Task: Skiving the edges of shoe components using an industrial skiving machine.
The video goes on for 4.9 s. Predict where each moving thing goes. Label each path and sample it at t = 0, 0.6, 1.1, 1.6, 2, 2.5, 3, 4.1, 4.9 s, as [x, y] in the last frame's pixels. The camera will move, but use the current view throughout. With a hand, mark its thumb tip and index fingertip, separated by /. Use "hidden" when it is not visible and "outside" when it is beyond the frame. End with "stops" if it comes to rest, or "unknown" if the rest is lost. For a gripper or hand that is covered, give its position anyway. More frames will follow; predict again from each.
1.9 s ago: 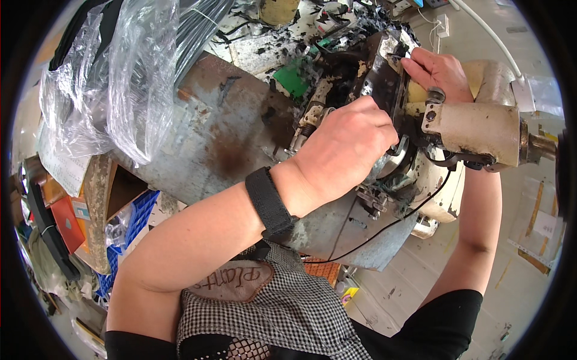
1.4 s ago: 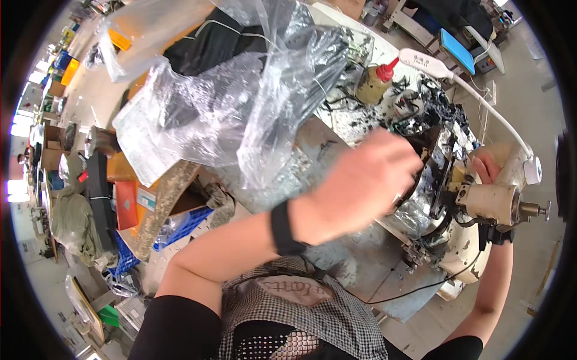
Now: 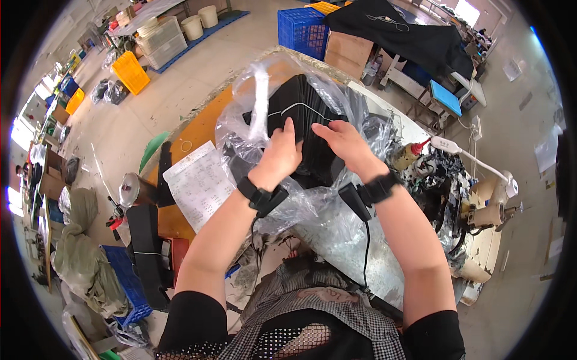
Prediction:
stack of black shoe pieces: [305, 121] [310, 132] [349, 175] [382, 232] [391, 245] [390, 291] [389, 261] stops
white rubber band: [300, 105] [293, 111] [365, 181] [358, 293] [391, 287] [417, 279] stops
clear plastic bag: [284, 162] [263, 146] [308, 143] stops
left hand: [300, 143]/[286, 119] [291, 163]/[279, 135] [362, 167]/[366, 164] [386, 225]/[392, 222] [370, 261]/[390, 234] [398, 276]/[412, 272] [350, 272]/[381, 214] [362, 253]/[392, 234] [368, 262]/[387, 239]
right hand: [313, 126]/[325, 131] [295, 118]/[303, 127] [356, 200]/[374, 174] [370, 312]/[370, 311] [417, 283]/[416, 276] [402, 309]/[364, 308] [390, 288]/[410, 263] [391, 286]/[416, 267] [390, 287]/[418, 270]

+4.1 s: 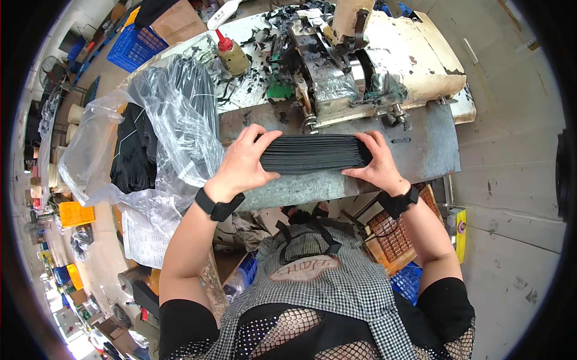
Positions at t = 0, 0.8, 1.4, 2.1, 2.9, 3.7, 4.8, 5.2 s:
single black shoe piece: hidden hidden hidden [320, 149] [311, 103] [310, 94] [417, 72] [408, 94]
left hand: [273, 175]/[281, 132] [289, 176]/[283, 140] [297, 172]/[291, 129] [307, 173]/[297, 138] [297, 103]/[300, 96] [297, 91]/[300, 86] [310, 98]/[315, 97] [362, 130]/[367, 115]
right hand: [347, 174]/[355, 134] [353, 172]/[365, 133] [352, 168]/[357, 134] [365, 164]/[362, 136] [367, 106]/[358, 88] [367, 103]/[356, 82] [450, 89]/[450, 79] [427, 125]/[425, 121]

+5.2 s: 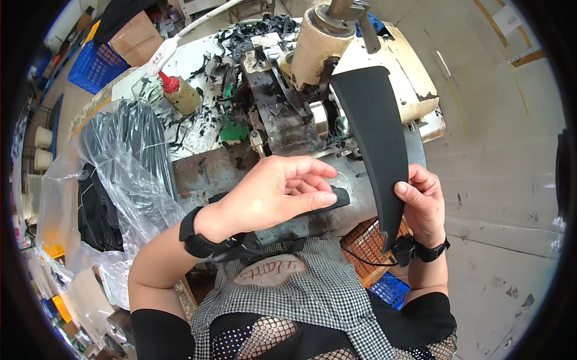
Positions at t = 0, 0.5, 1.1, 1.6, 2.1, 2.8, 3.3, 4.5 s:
single black shoe piece: [379, 148] [344, 175] [310, 176] [293, 245] [293, 216] [286, 211] [288, 205] [272, 161]
left hand: [327, 200]/[332, 176] [337, 197]/[336, 200] [291, 190]/[296, 193] [265, 270]/[288, 237] [264, 227]/[287, 199] [257, 220]/[278, 192] [252, 219]/[273, 191] [247, 166]/[262, 144]
right hand: [397, 185]/[395, 179] [367, 208]/[361, 202] [357, 225]/[350, 220] [351, 222]/[354, 219] outside outside outside [329, 161]/[319, 146]

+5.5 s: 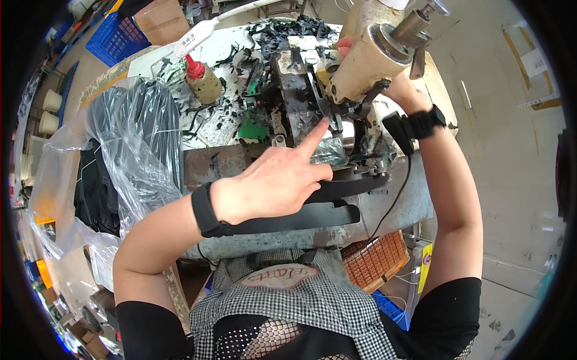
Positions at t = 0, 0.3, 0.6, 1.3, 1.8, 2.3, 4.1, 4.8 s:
single black shoe piece: [332, 188] [337, 188] [332, 195] [328, 197] [330, 197] [329, 197] [327, 198] [309, 200]
left hand: [311, 188]/[321, 181] [316, 190]/[322, 184] [314, 193]/[321, 187] [310, 193]/[315, 190] [307, 194]/[312, 192] [307, 193]/[310, 191] [308, 193]/[312, 190] [291, 193]/[299, 184]
right hand: [341, 58]/[338, 44] [307, 67]/[330, 60] [305, 69]/[324, 61] [303, 67]/[324, 57] [304, 69]/[324, 61] [304, 73]/[311, 55] [302, 62]/[316, 60] [381, 69]/[385, 60]

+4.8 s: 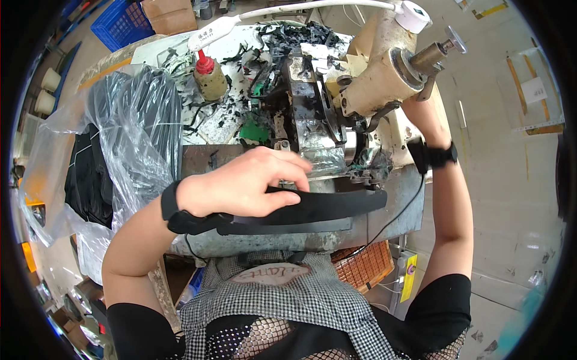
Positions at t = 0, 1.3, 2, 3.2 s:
single black shoe piece: [308, 206] [381, 158] [413, 140] [305, 213]
left hand: [291, 198]/[299, 190] [307, 212]/[314, 204] [380, 356]/[383, 354] [256, 219]/[276, 200]
right hand: [385, 85]/[390, 77] [426, 160]/[426, 150] [418, 161]/[417, 155] [430, 42]/[445, 54]

